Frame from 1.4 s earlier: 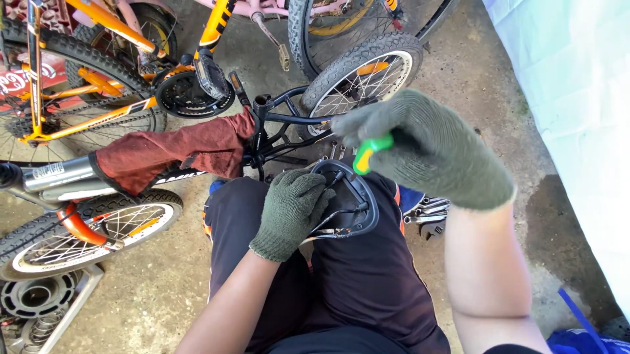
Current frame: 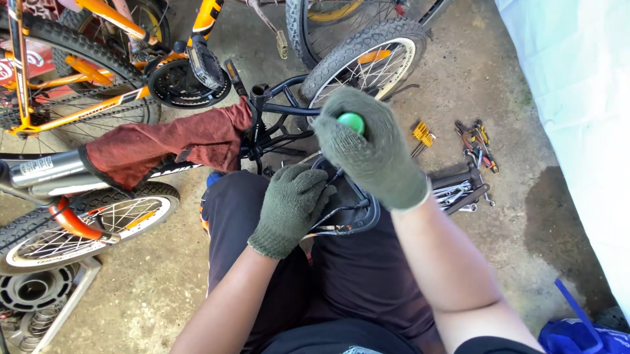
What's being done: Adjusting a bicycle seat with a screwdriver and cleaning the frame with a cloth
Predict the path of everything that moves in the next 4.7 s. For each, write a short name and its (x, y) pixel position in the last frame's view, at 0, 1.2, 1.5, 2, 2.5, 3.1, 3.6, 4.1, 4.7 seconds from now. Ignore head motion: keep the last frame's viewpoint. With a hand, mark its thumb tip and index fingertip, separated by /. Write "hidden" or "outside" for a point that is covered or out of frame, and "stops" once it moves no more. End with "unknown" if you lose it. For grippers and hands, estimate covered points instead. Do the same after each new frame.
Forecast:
green and yellow screwdriver: (349, 126) (380, 160) (377, 136) (377, 138) (372, 143) (403, 150) (397, 163) (389, 154) (401, 164)
left hand: (334, 187)/(328, 181) (334, 182)/(325, 181) (345, 218)/(325, 189) (347, 215)/(327, 186) (346, 221)/(329, 193) (339, 220)/(329, 176) (340, 219)/(338, 185) (345, 216)/(329, 177) (341, 221)/(329, 178)
right hand: (315, 129)/(323, 126) (385, 113)/(378, 130) (397, 105)/(364, 111) (352, 113)/(357, 120) (377, 123)/(348, 102) (398, 139)/(384, 137) (413, 114)/(391, 118) (396, 127)/(374, 131) (399, 134)/(414, 129)

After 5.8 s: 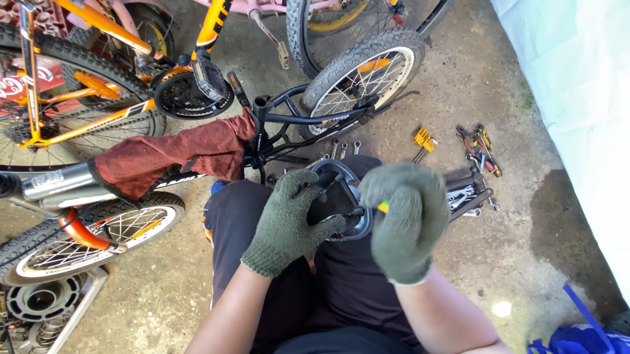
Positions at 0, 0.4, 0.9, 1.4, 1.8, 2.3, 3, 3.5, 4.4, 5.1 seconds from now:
green and yellow screwdriver: (383, 205) (386, 157) (386, 166) (393, 166) (396, 171) (405, 172) (401, 170) (389, 171) (386, 168) (382, 178)
left hand: (341, 223)/(323, 197) (342, 225)/(329, 184) (342, 226)/(325, 191) (342, 225)/(326, 191) (343, 224)/(328, 188) (341, 224)/(327, 194) stops
right hand: (399, 185)/(386, 190) (365, 170)/(375, 116) (398, 132)/(411, 119) (382, 179)/(408, 125) (381, 184)/(412, 137) (390, 175)/(419, 147) (387, 175)/(423, 136) (378, 186)/(395, 143) (386, 175)/(397, 132) (382, 192)/(383, 153)

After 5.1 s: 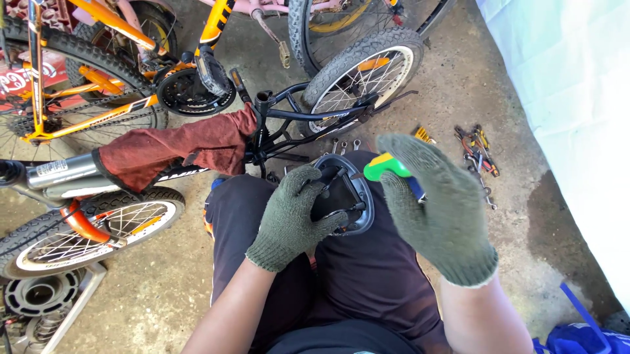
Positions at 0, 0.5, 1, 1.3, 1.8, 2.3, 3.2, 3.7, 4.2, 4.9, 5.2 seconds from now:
green and yellow screwdriver: (381, 168) (406, 164) (409, 179) (401, 161) (400, 150) (376, 132) (350, 168) (345, 184) (337, 208) stops
black bicycle saddle: (337, 196) (338, 196) (337, 193) (337, 191) (318, 175) (236, 167) (292, 184) (293, 177) (282, 144) (236, 150) (209, 149)
red cloth: (179, 148) (179, 148) (179, 148) (179, 148) (179, 148) (179, 148) (179, 148) (179, 148) (179, 148) (179, 148) (143, 156)
left hand: (343, 218)/(326, 187) (345, 220)/(328, 188) (341, 217)/(324, 187) (341, 216)/(319, 185) (324, 194)/(302, 178) (252, 182)/(224, 172) (303, 205)/(278, 189) (303, 193)/(278, 182) (293, 156)/(273, 154) (253, 173)/(246, 159) (219, 171)/(208, 157)
right hand: (382, 182)/(383, 143) (421, 151)/(433, 136) (434, 156)/(447, 161) (413, 174)/(416, 115) (425, 126)/(438, 122) (402, 110)/(402, 115) (348, 162)/(361, 164) (344, 160)/(355, 157) (290, 124)/(296, 115) (263, 92)/(248, 92) (246, 99)/(241, 97)

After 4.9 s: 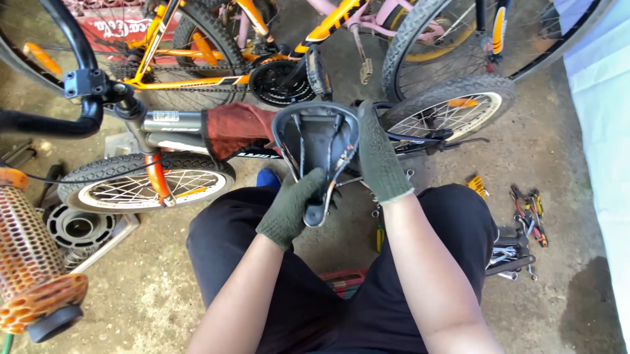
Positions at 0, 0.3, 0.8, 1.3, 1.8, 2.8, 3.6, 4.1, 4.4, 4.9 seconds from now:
black bicycle saddle: (315, 152) (287, 144) (282, 138) (314, 145) (340, 154) (342, 149) (326, 135) (330, 149) (345, 169) (354, 170)
red cloth: (241, 128) (228, 132) (316, 110) (374, 74) (397, 102) (393, 146) (350, 143) (386, 141) (368, 86) (387, 148)
left hand: (322, 177)/(314, 162) (293, 167)/(281, 150) (273, 159)/(270, 144) (342, 180)/(319, 148) (343, 190)/(329, 159) (346, 175)/(331, 145) (336, 153)/(322, 138) (329, 158)/(323, 144) (346, 178)/(347, 160) (352, 190)/(355, 180)
right hand: (368, 109)/(345, 104) (344, 109)/(334, 106) (328, 125)/(325, 113) (347, 146)/(327, 104) (406, 140)/(405, 116) (387, 175)/(366, 159) (333, 195)/(344, 156) (407, 155)/(421, 135) (346, 153)/(370, 111) (382, 145)/(386, 115)

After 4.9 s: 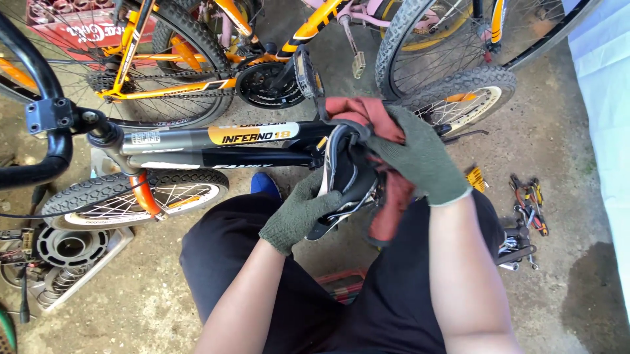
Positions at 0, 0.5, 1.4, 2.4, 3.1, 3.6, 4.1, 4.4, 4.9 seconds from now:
black bicycle saddle: (345, 175) (371, 170) (425, 160) (394, 195) (380, 181) (385, 177) (382, 183) (380, 189) (380, 189)
red cloth: (379, 148) (419, 188) (469, 160) (547, 119) (478, 125) (471, 126) (459, 131) (391, 135) (352, 133)
left hand: (343, 197)/(346, 185) (354, 196)/(356, 178) (420, 199)/(413, 167) (378, 193)/(370, 191) (385, 188)/(379, 190) (421, 191)/(415, 194) (425, 149)/(430, 152) (359, 134)/(360, 120) (331, 111)/(326, 97)
right hand: (373, 147)/(376, 115) (394, 156)/(406, 135) (478, 126)/(482, 122) (583, 130)/(573, 116) (512, 136)/(504, 128) (486, 147)/(492, 131) (474, 129)/(486, 112) (412, 160)/(414, 141) (394, 153)/(430, 114)

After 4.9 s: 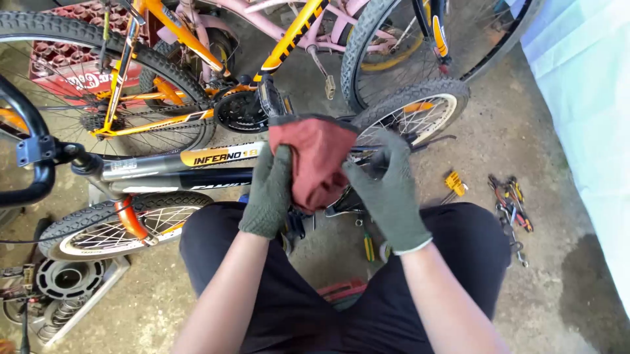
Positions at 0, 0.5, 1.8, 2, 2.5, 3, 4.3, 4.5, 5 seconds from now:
red cloth: (313, 159) (342, 201) (225, 160) (234, 158) (234, 175) (242, 189) (369, 142) (357, 145) (340, 113)
black and grey Inferno bicycle: (251, 161) (251, 161) (214, 166) (212, 172) (216, 181) (225, 198) (253, 192) stops
left hand: (290, 145)/(288, 132) (297, 192)/(301, 185) (210, 126)/(186, 110) (224, 153)/(213, 145) (216, 155)/(197, 172) (216, 177)/(208, 191) (260, 195)/(238, 193) stops
right hand: (350, 172)/(373, 136) (374, 208)/(386, 189) (242, 155)/(247, 117) (241, 167)/(238, 140) (239, 176)/(244, 149) (250, 197)/(247, 168) (329, 143)/(331, 138) (321, 147)/(319, 145) (334, 110)/(335, 99)

